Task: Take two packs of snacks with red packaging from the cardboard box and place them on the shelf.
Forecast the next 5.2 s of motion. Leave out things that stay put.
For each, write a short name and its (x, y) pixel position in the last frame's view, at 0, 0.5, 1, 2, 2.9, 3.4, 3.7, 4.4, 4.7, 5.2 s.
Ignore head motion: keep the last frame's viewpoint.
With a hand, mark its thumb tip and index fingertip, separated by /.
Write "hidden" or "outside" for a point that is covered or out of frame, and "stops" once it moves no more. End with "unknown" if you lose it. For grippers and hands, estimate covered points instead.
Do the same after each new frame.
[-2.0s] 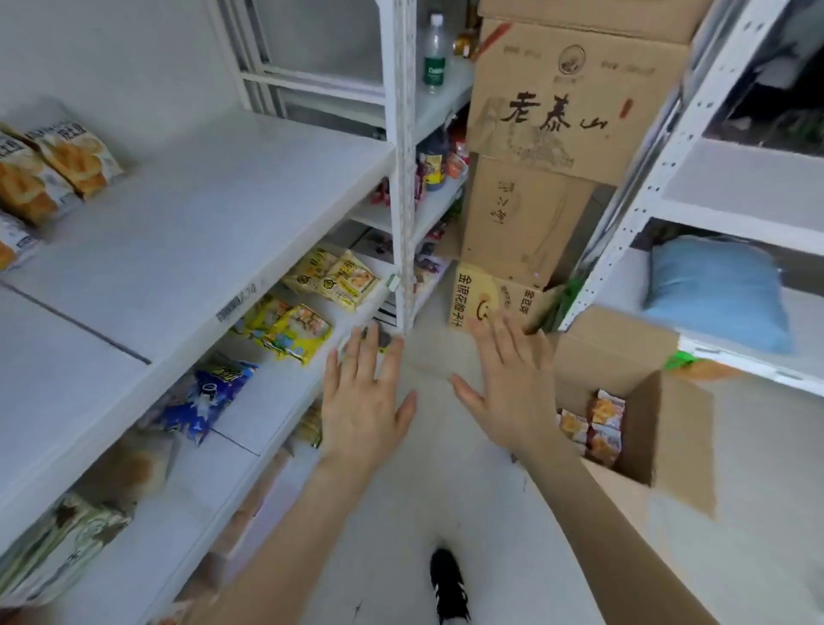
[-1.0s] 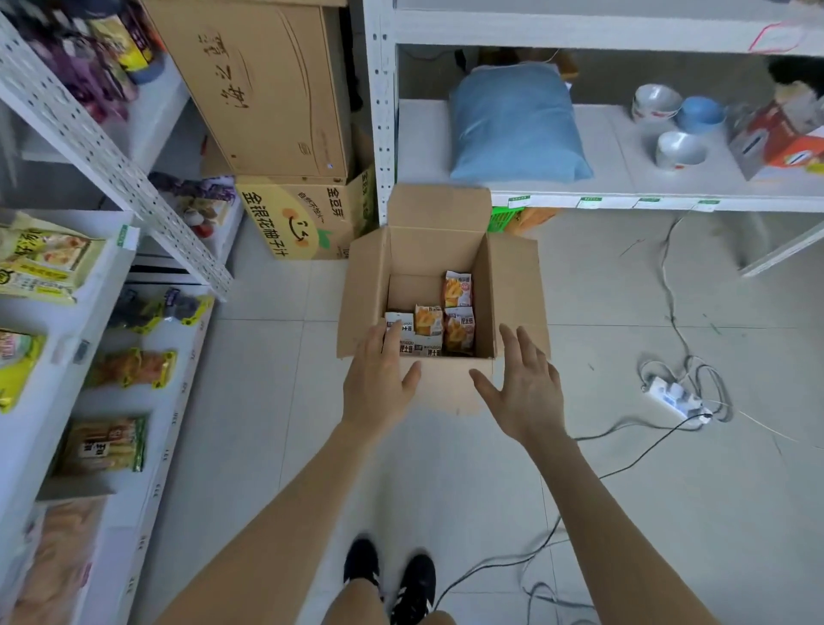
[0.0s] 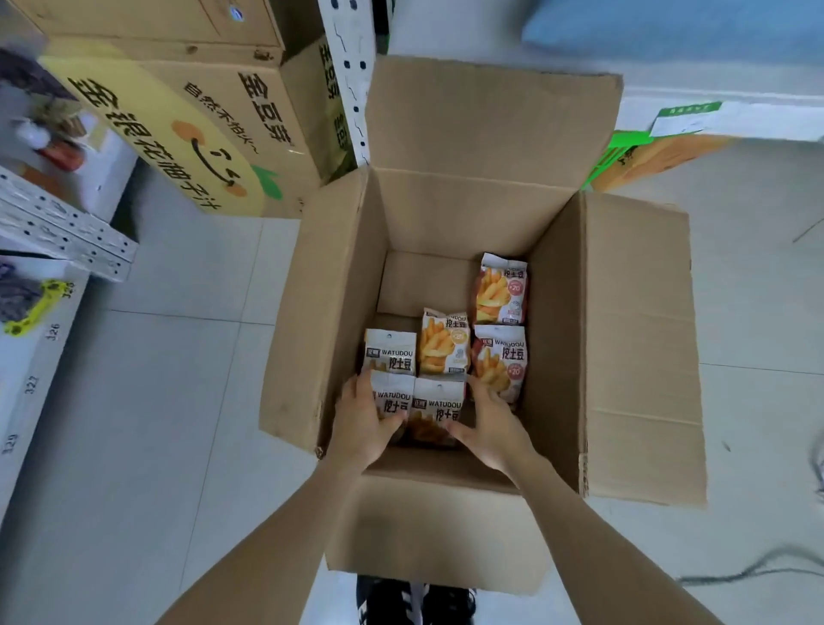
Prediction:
red potato snack pack: (391, 399) (388, 403) (386, 405) (326, 391) hidden hidden hidden hidden hidden hidden
red potato snack pack: (436, 408) (437, 407) (432, 408) (474, 364) hidden hidden hidden hidden hidden hidden
left hand: (405, 411)/(369, 366) (404, 426)/(370, 390) (384, 414)/(367, 380) (330, 400)/(293, 348) unknown
right hand: (441, 418)/(467, 371) (441, 424)/(460, 394) (429, 417)/(446, 390) (473, 401)/(503, 334) unknown

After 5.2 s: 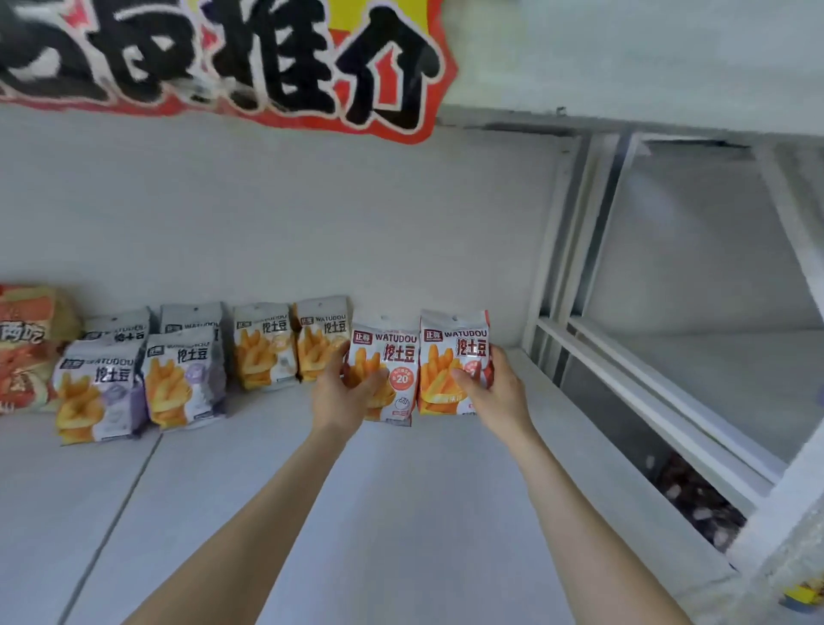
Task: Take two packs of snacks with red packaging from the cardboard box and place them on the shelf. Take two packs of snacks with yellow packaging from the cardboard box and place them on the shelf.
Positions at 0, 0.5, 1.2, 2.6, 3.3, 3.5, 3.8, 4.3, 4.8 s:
red potato snack pack: (382, 372) (389, 334) (383, 337) (380, 337) (380, 337) (380, 337) (380, 337) (380, 337) hidden
red potato snack pack: (455, 363) (441, 325) (431, 335) (428, 335) (428, 335) (428, 335) (428, 335) (428, 335) hidden
left hand: (385, 369)/(355, 343) (391, 334)/(365, 325) (387, 335)/(356, 330) (407, 391)/(375, 350) outside/(378, 527) outside outside unknown
right hand: (453, 369)/(469, 349) (441, 331)/(457, 314) (431, 339)/(442, 331) (450, 369)/(467, 326) (480, 605)/(522, 512) outside outside unknown

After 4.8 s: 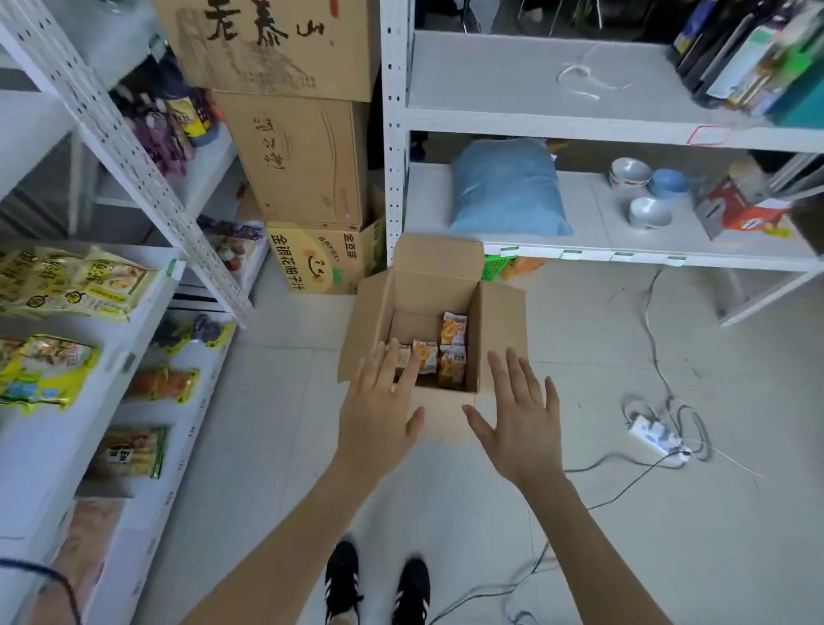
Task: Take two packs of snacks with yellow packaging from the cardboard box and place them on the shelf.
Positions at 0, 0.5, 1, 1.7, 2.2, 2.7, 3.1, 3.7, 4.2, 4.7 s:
yellow potato snack pack: (402, 356) (402, 356) (402, 356) (402, 356) (400, 358) (399, 358) (401, 344) (409, 306) (404, 287) (344, 306)
yellow potato snack pack: (424, 357) (424, 357) (424, 357) (424, 357) (424, 355) (425, 353) (427, 338) (441, 301) (444, 279) (398, 285)
left hand: (419, 415)/(412, 358) (436, 367)/(420, 331) (414, 346)/(399, 329) (405, 352)/(389, 344) (401, 355)/(390, 356) (399, 354)/(392, 352) (401, 339)/(391, 338) (412, 303)/(404, 307) (406, 285)/(396, 288) (342, 314)/(331, 316)
right hand: (469, 401)/(495, 358) (501, 372)/(530, 341) (450, 346)/(467, 329) (426, 348)/(439, 344) (423, 353)/(434, 351) (423, 352)/(433, 349) (426, 337)/(438, 333) (441, 303)/(453, 297) (443, 284)/(458, 275) (401, 299)/(416, 277)

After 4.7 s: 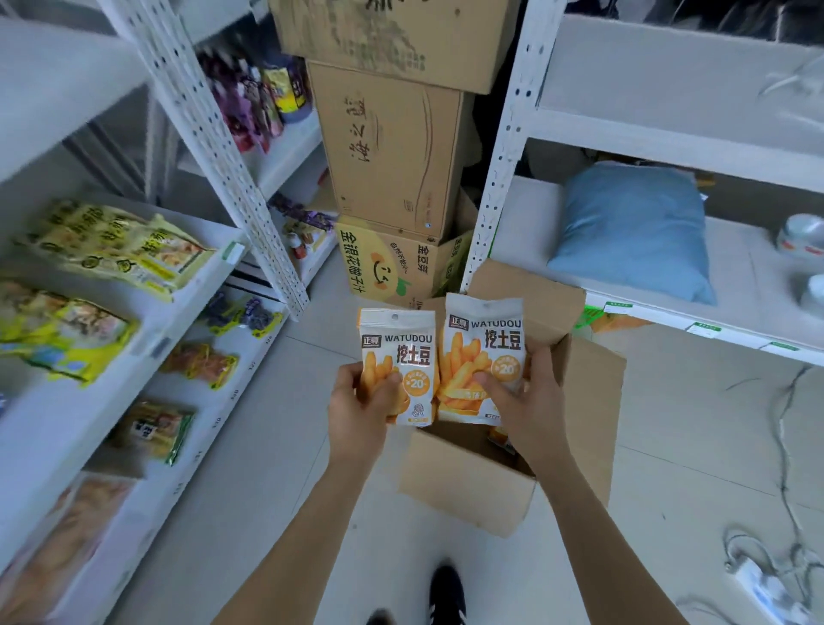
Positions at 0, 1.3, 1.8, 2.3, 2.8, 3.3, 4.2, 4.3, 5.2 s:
yellow potato snack pack: (398, 366) hidden outside outside outside outside outside stops
yellow potato snack pack: (480, 360) hidden outside outside outside outside outside stops

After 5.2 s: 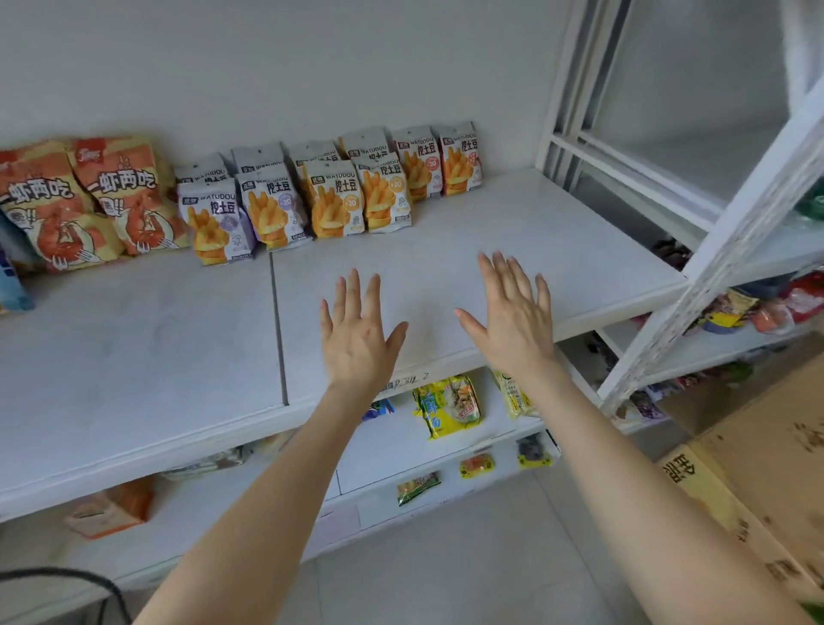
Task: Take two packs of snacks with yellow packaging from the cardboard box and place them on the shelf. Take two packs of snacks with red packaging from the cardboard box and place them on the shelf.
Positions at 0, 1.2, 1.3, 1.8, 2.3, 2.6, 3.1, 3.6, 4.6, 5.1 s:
left hand: (403, 315)/(368, 272) outside outside outside outside outside outside outside outside outside
right hand: (459, 305)/(485, 254) outside unknown

